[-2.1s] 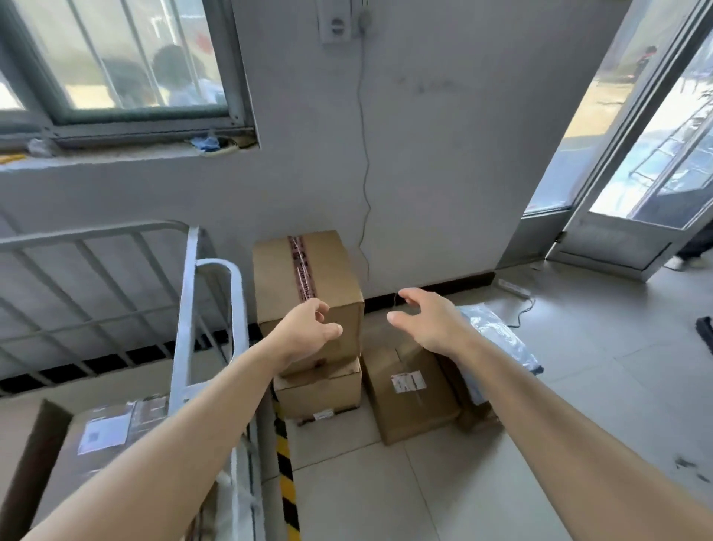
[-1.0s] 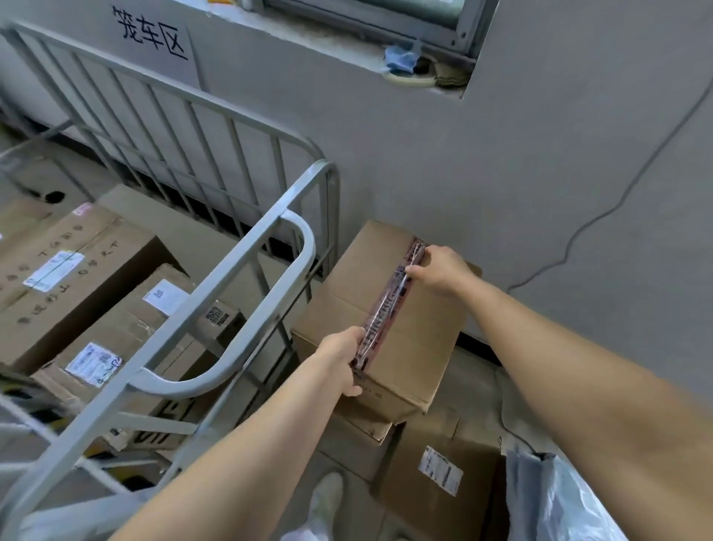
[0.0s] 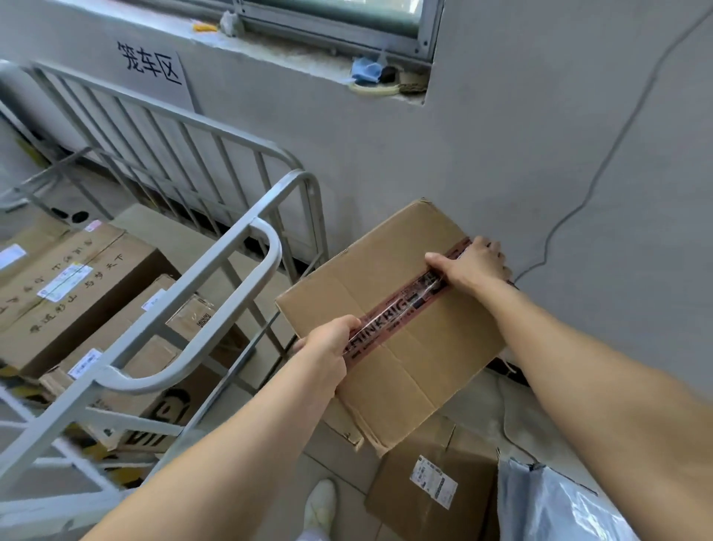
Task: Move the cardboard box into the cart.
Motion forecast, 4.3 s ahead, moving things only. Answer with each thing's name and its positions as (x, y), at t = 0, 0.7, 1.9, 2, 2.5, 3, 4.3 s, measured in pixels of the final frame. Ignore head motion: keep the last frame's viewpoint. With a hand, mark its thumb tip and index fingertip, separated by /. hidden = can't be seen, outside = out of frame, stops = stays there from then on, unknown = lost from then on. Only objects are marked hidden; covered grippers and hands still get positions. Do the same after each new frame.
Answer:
cardboard box with dark red printed tape: (396, 318) (304, 118) (96, 158) (124, 169) (197, 222) (234, 267) (236, 286)
left hand: (362, 313)/(346, 332) (103, 97)/(16, 173) outside (20, 127)/outside (125, 183)/(132, 180) (181, 236)/(185, 229) (166, 227)/(172, 217)
right hand: (428, 250)/(478, 241) outside (112, 116)/(178, 136) (137, 134)/(195, 155) (200, 208)/(239, 234) (238, 260)/(257, 276) (195, 233)/(219, 237)

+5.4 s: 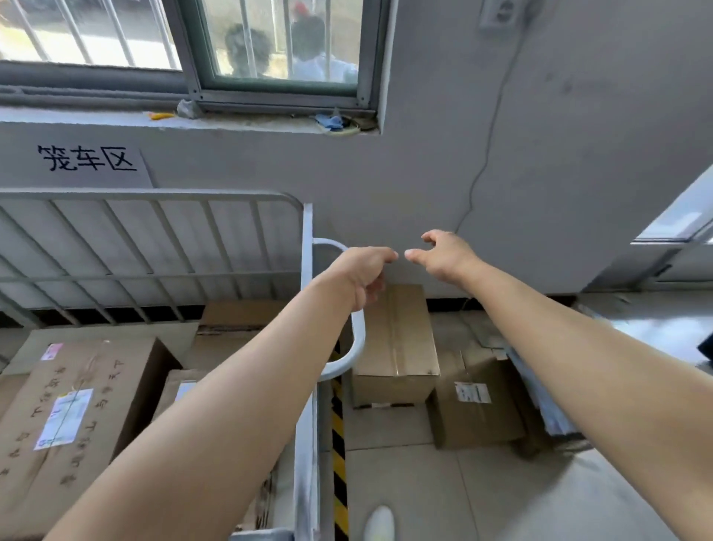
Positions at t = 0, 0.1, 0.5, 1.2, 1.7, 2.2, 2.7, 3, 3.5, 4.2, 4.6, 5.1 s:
plain cardboard box with clear tape: (393, 340) (393, 340) (393, 340) (393, 340) (391, 335) (383, 349) (391, 338) (416, 297) (471, 187) (287, 186) outside outside
left hand: (394, 259)/(392, 266) (403, 270)/(401, 277) (439, 270)/(439, 278) (423, 310)/(411, 325) (398, 326)/(393, 344) (381, 352)/(383, 377) (376, 331)/(371, 361) (410, 286)/(394, 317) (495, 164)/(436, 199) unknown
right hand: (405, 248)/(425, 234) (419, 259)/(438, 243) (449, 259)/(458, 245) (425, 265)/(424, 254) (399, 279)/(400, 271) (380, 295)/(384, 288) (393, 281)/(407, 268) (437, 240)/(456, 229) (555, 117)/(570, 119) (444, 19)/(425, 62) (112, 144)/(219, 146) outside/(11, 163)

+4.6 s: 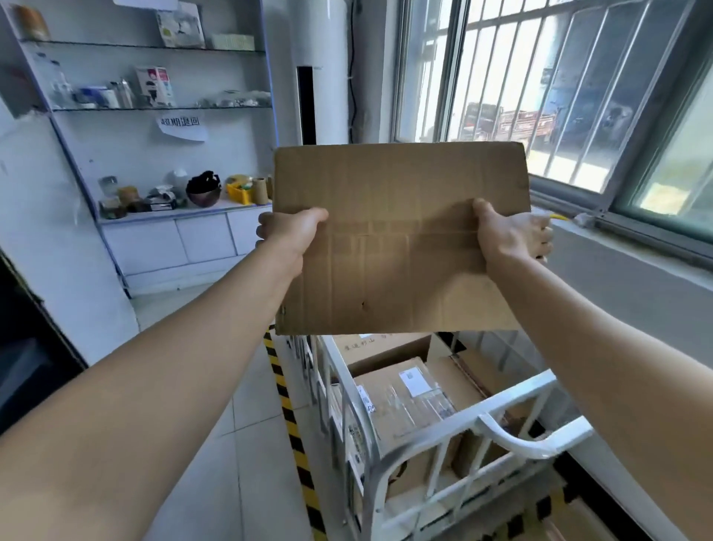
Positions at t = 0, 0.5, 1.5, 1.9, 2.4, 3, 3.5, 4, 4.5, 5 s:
plain cardboard box with clear tape: (399, 238) (368, 199) (380, 190) (385, 205) (388, 231) (384, 261) (386, 274) (388, 286) (378, 263) (378, 263)
left hand: (324, 206)/(276, 218) (325, 174)/(297, 182) (363, 177)/(352, 178) (373, 193)/(365, 193) (380, 220)/(375, 218) (375, 248)/(373, 246) (379, 260)/(376, 257) (376, 276)/(378, 273) (383, 249)/(387, 246) (368, 199)/(377, 196)
right hand: (482, 195)/(533, 220) (423, 181)/(456, 200) (418, 192)/(437, 207) (412, 210)/(427, 225) (408, 237)/(418, 252) (398, 269)/(406, 282) (402, 284)/(407, 293) (400, 296)/(408, 306) (394, 257)/(404, 264) (375, 204)/(393, 203)

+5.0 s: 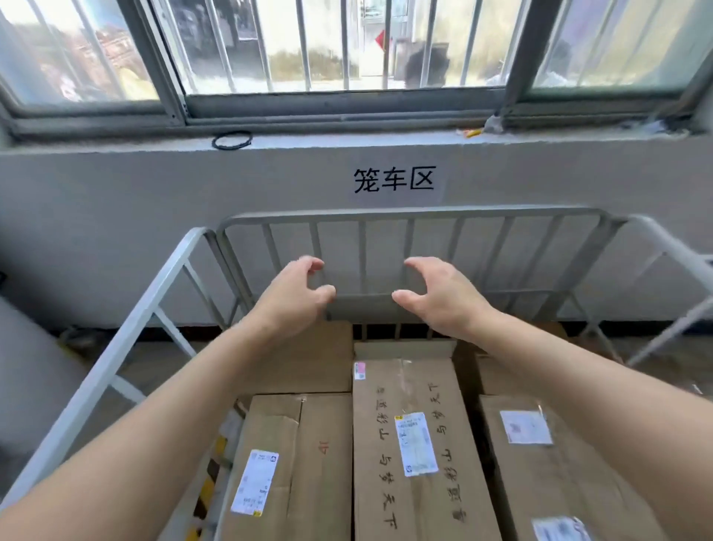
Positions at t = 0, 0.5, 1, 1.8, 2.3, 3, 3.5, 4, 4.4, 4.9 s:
small cardboard box with crossed white-red tape: hidden hidden hidden (637, 403) (637, 403) (637, 403) (637, 403) (633, 403) (630, 405) outside
left hand: (331, 285)/(323, 263) outside outside outside outside outside outside/(695, 352) (636, 379)/(614, 376) (638, 380)/(608, 385) outside/(696, 318)
right hand: (393, 286)/(407, 254) outside unknown

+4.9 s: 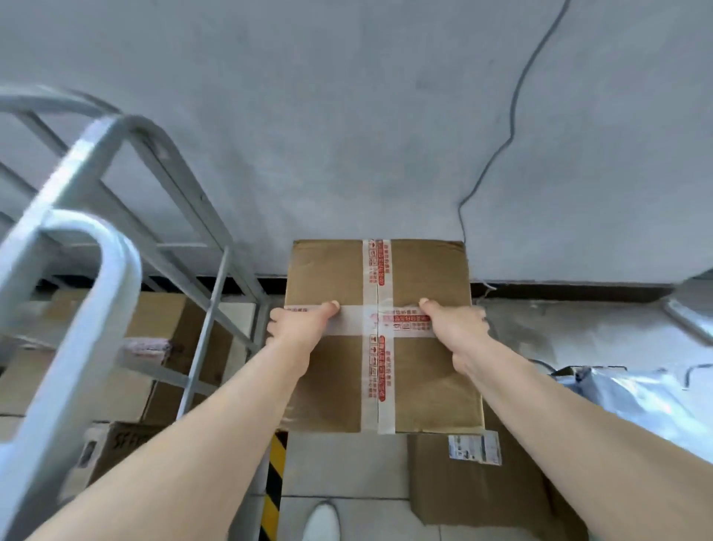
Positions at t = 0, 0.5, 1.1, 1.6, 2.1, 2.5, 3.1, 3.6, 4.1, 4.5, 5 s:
small cardboard box with crossed white-red tape: (380, 332) hidden hidden hidden hidden hidden outside outside outside outside outside

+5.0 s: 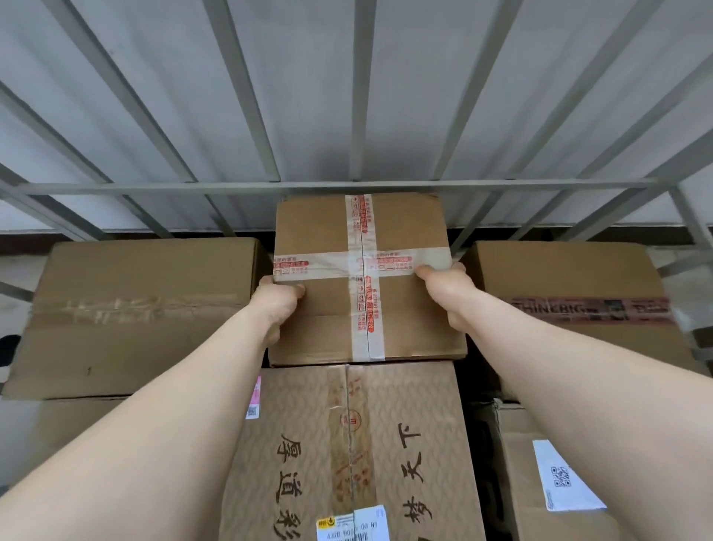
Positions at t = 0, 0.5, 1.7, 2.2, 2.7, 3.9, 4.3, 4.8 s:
small cardboard box with crossed white-red tape: (363, 277) (354, 293) hidden hidden hidden hidden hidden hidden
left hand: (303, 287)/(290, 280) (308, 317)/(299, 309) unknown
right hand: (420, 261)/(443, 263) (401, 299)/(406, 299) unknown

